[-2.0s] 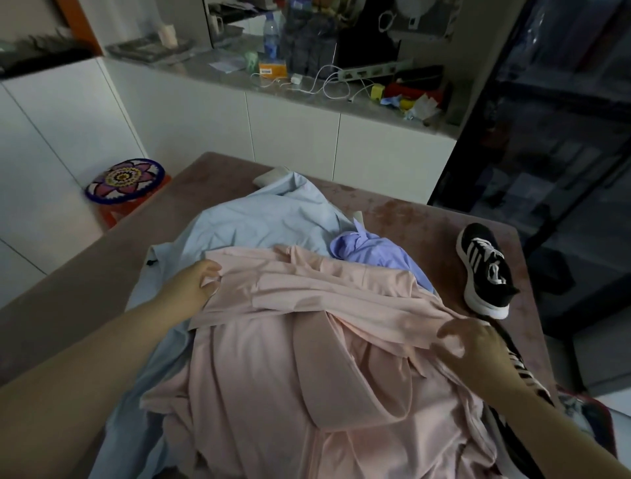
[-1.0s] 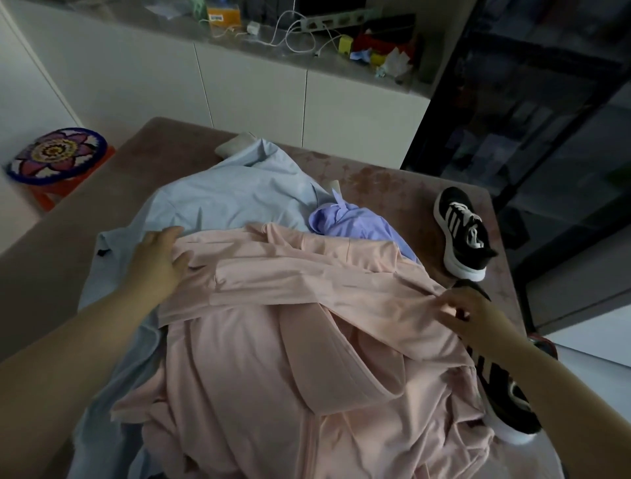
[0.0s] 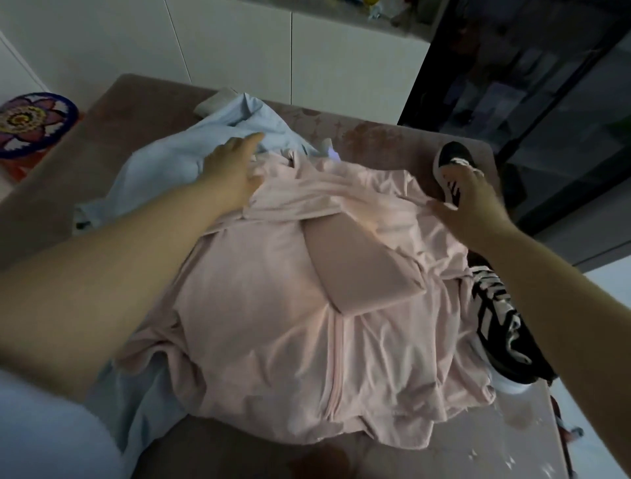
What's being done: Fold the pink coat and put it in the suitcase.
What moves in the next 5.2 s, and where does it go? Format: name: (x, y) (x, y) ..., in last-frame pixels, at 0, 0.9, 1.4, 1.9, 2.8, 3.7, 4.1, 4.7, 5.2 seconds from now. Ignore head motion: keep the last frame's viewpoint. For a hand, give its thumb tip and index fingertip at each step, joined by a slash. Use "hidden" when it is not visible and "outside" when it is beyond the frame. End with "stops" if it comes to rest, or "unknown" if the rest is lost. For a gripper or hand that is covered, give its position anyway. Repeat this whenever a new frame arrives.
pink coat: (320, 296) (302, 303) (310, 288) (309, 314) (300, 336) (322, 302) (390, 336) (402, 343) (401, 330)
left hand: (261, 177)/(260, 140) (78, 350)/(100, 347) unknown
right hand: (429, 202)/(440, 174) (451, 458)/(430, 436) (457, 394)/(460, 399) (584, 469)/outside (111, 370)/(143, 317) (204, 370)/(202, 376) (471, 424)/(474, 464) (510, 432)/(512, 451) (486, 427)/(481, 408)

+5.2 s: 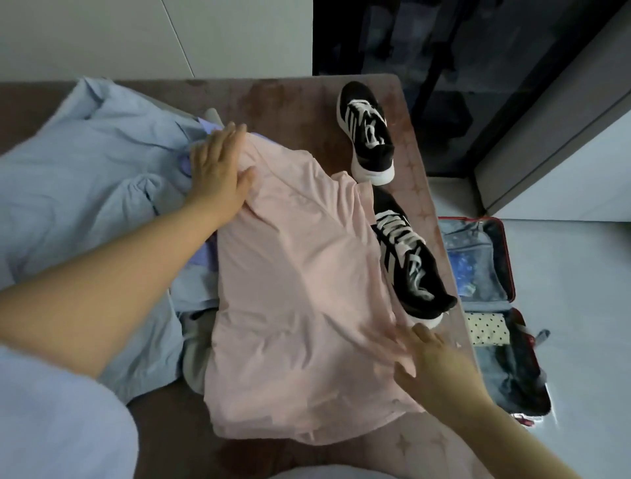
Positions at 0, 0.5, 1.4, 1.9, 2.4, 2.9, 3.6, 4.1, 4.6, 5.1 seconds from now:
pink coat: (301, 296) (309, 287) (313, 291) (315, 317) (313, 359) (327, 360) (326, 358) (329, 353) (318, 361) (287, 393)
left hand: (251, 168)/(236, 126) (254, 159)/(228, 161) (233, 149)/(226, 149) (225, 213)/(236, 188) (235, 314)/(252, 256) (250, 461)/(283, 384) (278, 327)/(262, 289) (261, 353)/(216, 336) (273, 358)/(277, 318) (305, 319)/(310, 302)
right hand: (395, 367)/(389, 351) (304, 179)/(315, 140) (341, 156)/(336, 145) (342, 202)/(323, 159) (386, 260)/(379, 244) (387, 434)/(356, 377) (303, 384)/(315, 313) (393, 355)/(425, 334) (372, 358)/(385, 342) (319, 383)/(312, 336)

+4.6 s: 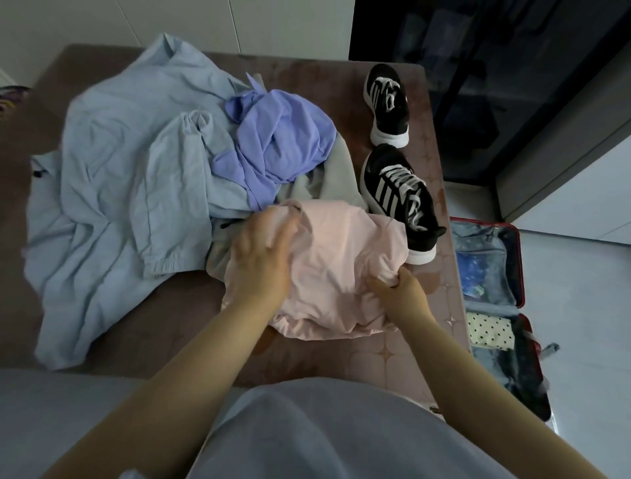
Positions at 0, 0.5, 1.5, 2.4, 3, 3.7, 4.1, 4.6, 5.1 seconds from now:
pink coat: (320, 269) (290, 271) (288, 260) (330, 293) (511, 380) (519, 379) (436, 358) (445, 356) (569, 388)
left hand: (284, 256)/(291, 220) (314, 201)/(320, 209) (295, 226)/(337, 195) (315, 273)/(296, 236) (493, 352)/(442, 324) (502, 355)/(475, 348) (422, 351)/(408, 340) (436, 354)/(429, 341) (543, 355)/(520, 328)
right hand: (367, 275)/(381, 270) (319, 265)/(318, 229) (282, 294)/(304, 305) (333, 307)/(388, 268) (540, 388)/(538, 357) (552, 373)/(548, 366) (452, 364)/(449, 349) (458, 374)/(459, 362) (579, 347)/(566, 319)

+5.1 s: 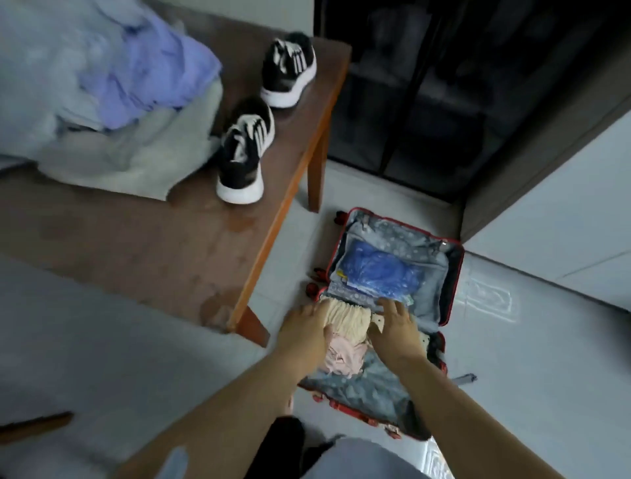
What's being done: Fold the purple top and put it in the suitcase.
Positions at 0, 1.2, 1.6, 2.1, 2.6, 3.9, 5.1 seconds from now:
purple collared top: (153, 71) (153, 71) (155, 69) (134, 111) (119, 119) (60, 104) (77, 74)
left hand: (330, 318)/(327, 293) (41, 116)/(42, 88) (37, 72)/(30, 39) (136, 77)/(145, 74) (95, 61)/(102, 31) (6, 47)/outside (12, 46)/(30, 54)
right hand: (372, 322)/(377, 297) (124, 133)/(133, 119) (151, 93)/(156, 88) (108, 155)/(125, 172) (89, 72)/(106, 76) (56, 77)/(68, 62) outside

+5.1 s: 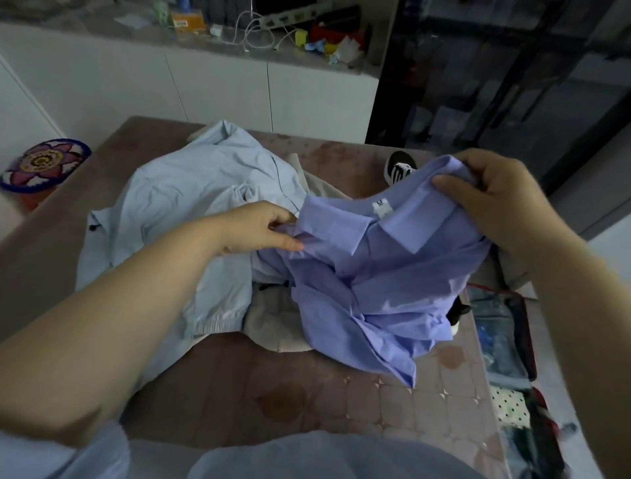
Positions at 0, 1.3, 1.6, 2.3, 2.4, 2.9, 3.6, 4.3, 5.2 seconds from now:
purple collared top: (380, 272) (312, 270) (306, 273) (306, 250) (309, 250) (311, 249) (340, 270) (323, 308) (319, 310)
left hand: (308, 252)/(289, 245) (267, 309)/(268, 296) (263, 290)/(264, 295) (273, 301)/(275, 273) (280, 302)/(285, 266) (283, 265)/(291, 255) (307, 279)/(314, 256) (256, 416)/(267, 385) (204, 251)/(194, 263)
right hand: (432, 175)/(433, 176) (375, 326)/(374, 325) (395, 290)/(392, 292) (366, 322)/(364, 297) (378, 305)/(370, 301) (364, 287)/(358, 282) (431, 255)/(421, 256) (371, 404)/(366, 386) (438, 231)/(437, 233)

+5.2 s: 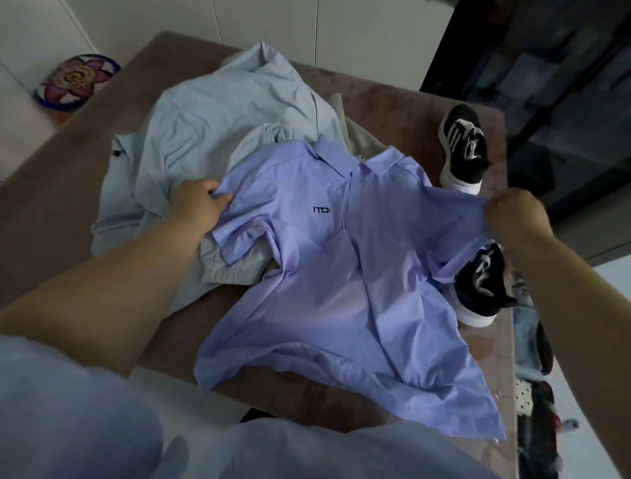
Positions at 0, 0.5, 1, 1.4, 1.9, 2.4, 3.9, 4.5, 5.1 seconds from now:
purple collared top: (345, 277) (343, 275) (352, 284) (353, 277) (350, 276) (343, 217) (346, 296) (346, 292) (315, 275)
left hand: (228, 194)/(216, 206) (211, 162)/(206, 178) (302, 158)/(307, 158) (309, 175)/(279, 151) (293, 166)/(274, 155) unknown
right hand: (500, 207)/(497, 210) (379, 245)/(383, 220) (379, 263)/(390, 228) (374, 256)/(373, 236) (404, 167)/(414, 179) (451, 94)/(442, 84) (424, 349)/(390, 329) (424, 246)/(436, 236) (372, 247)/(388, 219)

